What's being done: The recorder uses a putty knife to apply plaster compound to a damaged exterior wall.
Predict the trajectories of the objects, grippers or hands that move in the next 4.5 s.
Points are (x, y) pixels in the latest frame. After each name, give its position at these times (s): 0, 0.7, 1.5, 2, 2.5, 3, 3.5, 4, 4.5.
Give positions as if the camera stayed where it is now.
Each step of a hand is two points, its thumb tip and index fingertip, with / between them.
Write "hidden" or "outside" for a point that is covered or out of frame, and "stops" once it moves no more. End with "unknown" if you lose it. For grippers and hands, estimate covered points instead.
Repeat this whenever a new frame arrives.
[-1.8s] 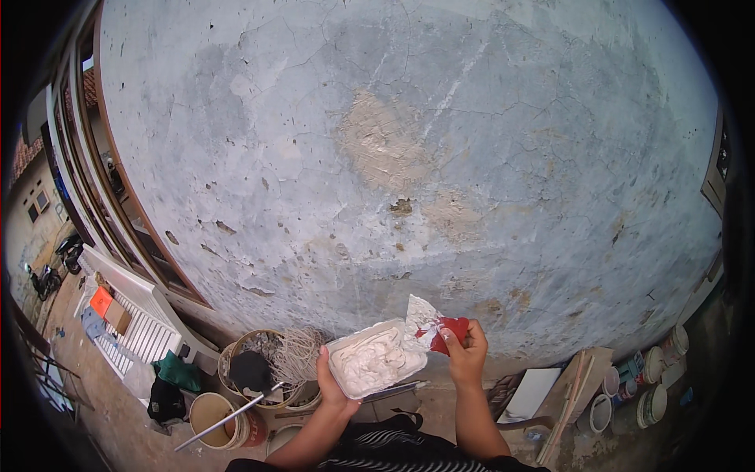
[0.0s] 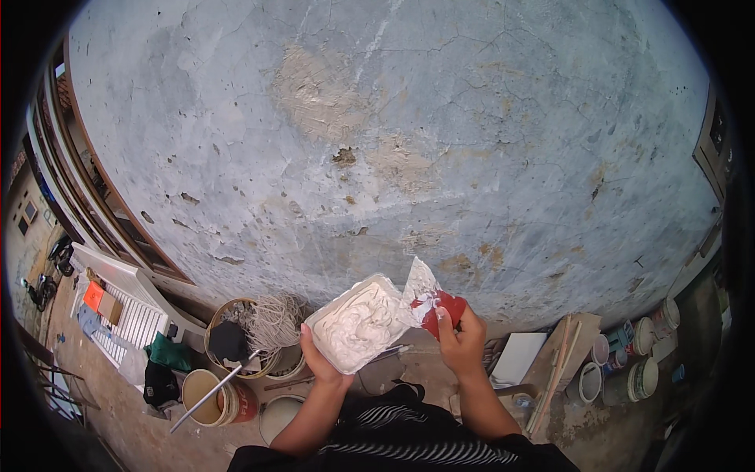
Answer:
white plastic tub of plaster: (359, 323) (373, 335) (371, 324) (364, 323) (349, 307) (323, 278) (313, 274) (309, 265) (299, 261)
red putty knife: (429, 302) (415, 312) (424, 308) (414, 311) (415, 287) (386, 262) (374, 256) (328, 270) (302, 258)
left hand: (300, 323)/(340, 301) (318, 322)/(362, 305) (315, 318)/(357, 301) (309, 319)/(351, 299) (294, 301)/(335, 286) (274, 267)/(315, 259) (265, 254)/(305, 253) (259, 248)/(298, 245) (253, 246)/(291, 244)
right hand: (440, 309)/(437, 305) (428, 321)/(428, 315) (435, 316)/(433, 312) (426, 315)/(424, 310) (424, 294)/(422, 287) (394, 269)/(392, 263) (375, 267)/(378, 260) (347, 280)/(340, 270) (321, 278)/(299, 258)

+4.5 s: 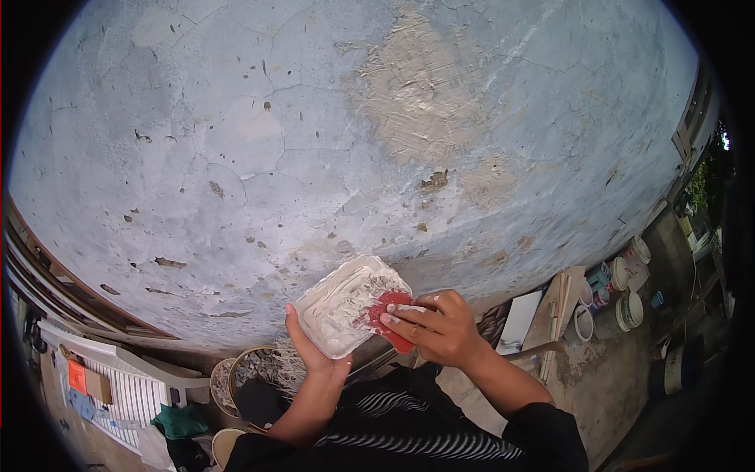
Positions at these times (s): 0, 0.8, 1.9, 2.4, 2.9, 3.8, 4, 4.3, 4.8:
white plastic tub of plaster: (349, 306) (340, 318) (325, 320) (334, 326) (338, 329) (344, 334) (345, 333) (338, 326) (325, 325)
red putty knife: (383, 313) (380, 345) (410, 303) (392, 283) (404, 283) (456, 257) (494, 243) (506, 214) (488, 212)
left hand: (285, 305)/(326, 285) (272, 325)/(312, 299) (260, 335)/(294, 305) (271, 334)/(313, 305) (276, 340)/(317, 306) (279, 335)/(324, 315) (282, 332)/(327, 312) (276, 328)/(320, 304) (262, 328)/(306, 302)
right hand: (412, 328)/(388, 317) (412, 360)/(384, 353) (431, 315)/(414, 309) (409, 271)/(396, 268) (416, 273)/(407, 270) (475, 261)/(470, 257) (507, 257)/(504, 249) (528, 221)/(528, 210) (505, 213)/(507, 203)

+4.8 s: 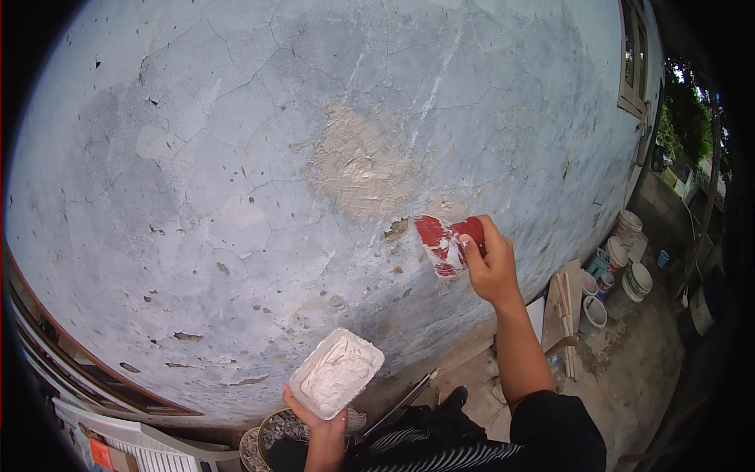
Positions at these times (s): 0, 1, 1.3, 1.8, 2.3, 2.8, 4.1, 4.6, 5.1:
white plastic tub of plaster: (336, 374) (322, 372) (326, 373) (343, 377) (339, 397) (305, 442) (314, 446) (309, 451) (303, 452)
red putty knife: (448, 242) (426, 229) (441, 221) (426, 229) (421, 219) (419, 224) (424, 232) (429, 238) (427, 240)
left hand: (279, 386)/(315, 357) (266, 388)/(297, 360) (268, 386)/(299, 359) (286, 399)/(312, 366) (289, 430)/(306, 391) outside/(277, 444) outside/(279, 452) outside/(277, 458) outside/(273, 462)
right hand: (463, 238)/(463, 229) (445, 226)/(441, 214) (458, 222)/(453, 210) (443, 234)/(437, 223) (437, 223)/(431, 212) (434, 228)/(428, 216) (435, 231)/(431, 218) (444, 239)/(440, 225) (441, 238)/(437, 224)

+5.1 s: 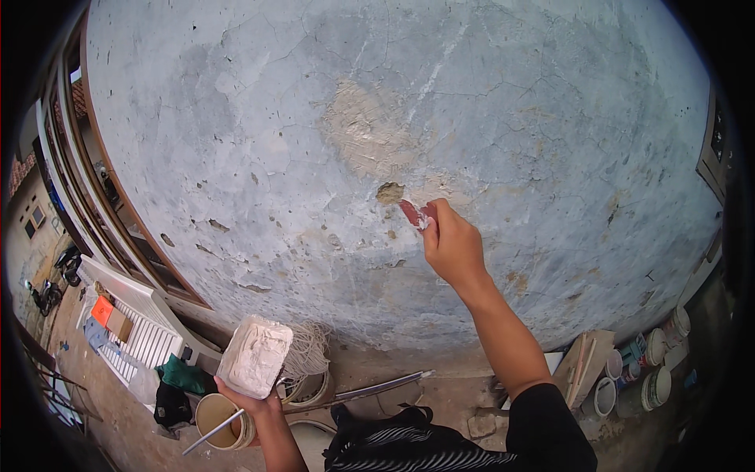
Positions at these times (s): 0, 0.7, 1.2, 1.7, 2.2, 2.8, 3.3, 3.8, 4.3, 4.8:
red putty knife: (419, 216) (416, 205) (421, 217) (424, 228) (412, 226) (399, 223) (392, 215) (393, 210) (393, 216) (401, 218)
right hand: (434, 219)/(434, 205) (429, 213)/(429, 200) (431, 218)/(434, 209) (433, 224)/(435, 212) (423, 224)/(424, 214) (412, 223)/(413, 213) (404, 227)/(403, 213) (408, 220)/(405, 207) (405, 231)/(404, 217) (414, 230)/(412, 216)

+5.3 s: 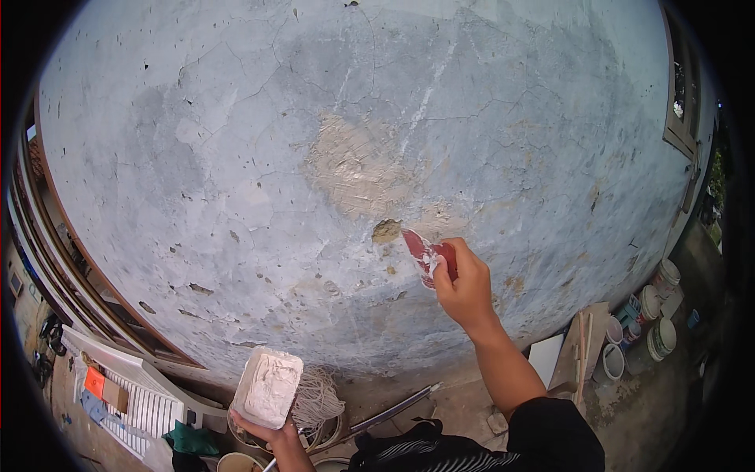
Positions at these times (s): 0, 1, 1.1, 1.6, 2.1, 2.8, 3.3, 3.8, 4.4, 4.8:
white plastic tub of plaster: (269, 387) (329, 361) (331, 361) (342, 361) (339, 355) (334, 357) (336, 356) (334, 357) (328, 354) (336, 357)
red putty knife: (429, 256) (441, 290) (433, 296) (381, 337) (369, 329) (348, 341) (366, 325) (367, 333) (349, 343) (353, 334)
left hand: (229, 410)/(242, 383) (269, 357)/(308, 343) (273, 354)/(311, 342) (286, 344)/(328, 336) (283, 343)/(321, 333) stops
right hand: (442, 259)/(441, 248) (447, 292)/(449, 290) (442, 300)/(444, 297) (398, 348)/(396, 339) (383, 337)/(381, 327) (366, 338)/(366, 332) (379, 331)/(380, 322) (379, 335)/(383, 329) (369, 338)/(371, 333) (371, 336)/(369, 329)

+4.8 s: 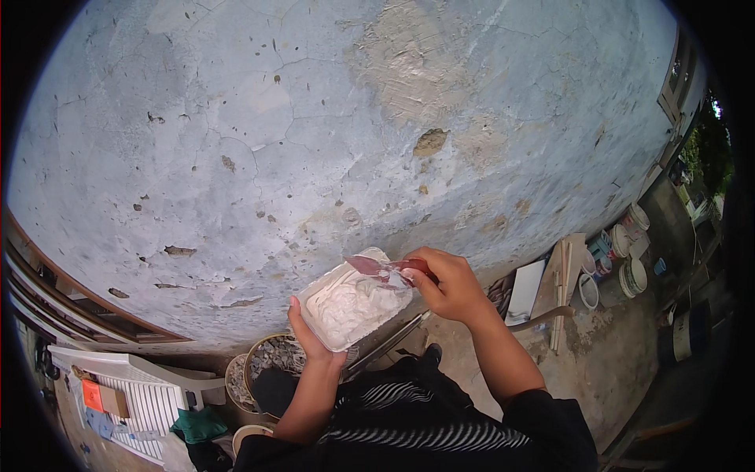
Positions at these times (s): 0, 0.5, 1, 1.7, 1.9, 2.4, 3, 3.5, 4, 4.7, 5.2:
red putty knife: (387, 270) (379, 270) (387, 252) (378, 262) (373, 273) (394, 264) (399, 263) (394, 275) (393, 288) (431, 260) (412, 178)
right hand: (409, 270)/(406, 262) (401, 266)/(397, 258) (403, 258)/(402, 249) (397, 266)/(396, 257) (394, 270)/(395, 263) (405, 263)/(407, 262) (415, 254)/(408, 250) (410, 271)/(405, 267) (404, 280)/(399, 277) (451, 265)/(441, 256) (415, 207)/(416, 182)

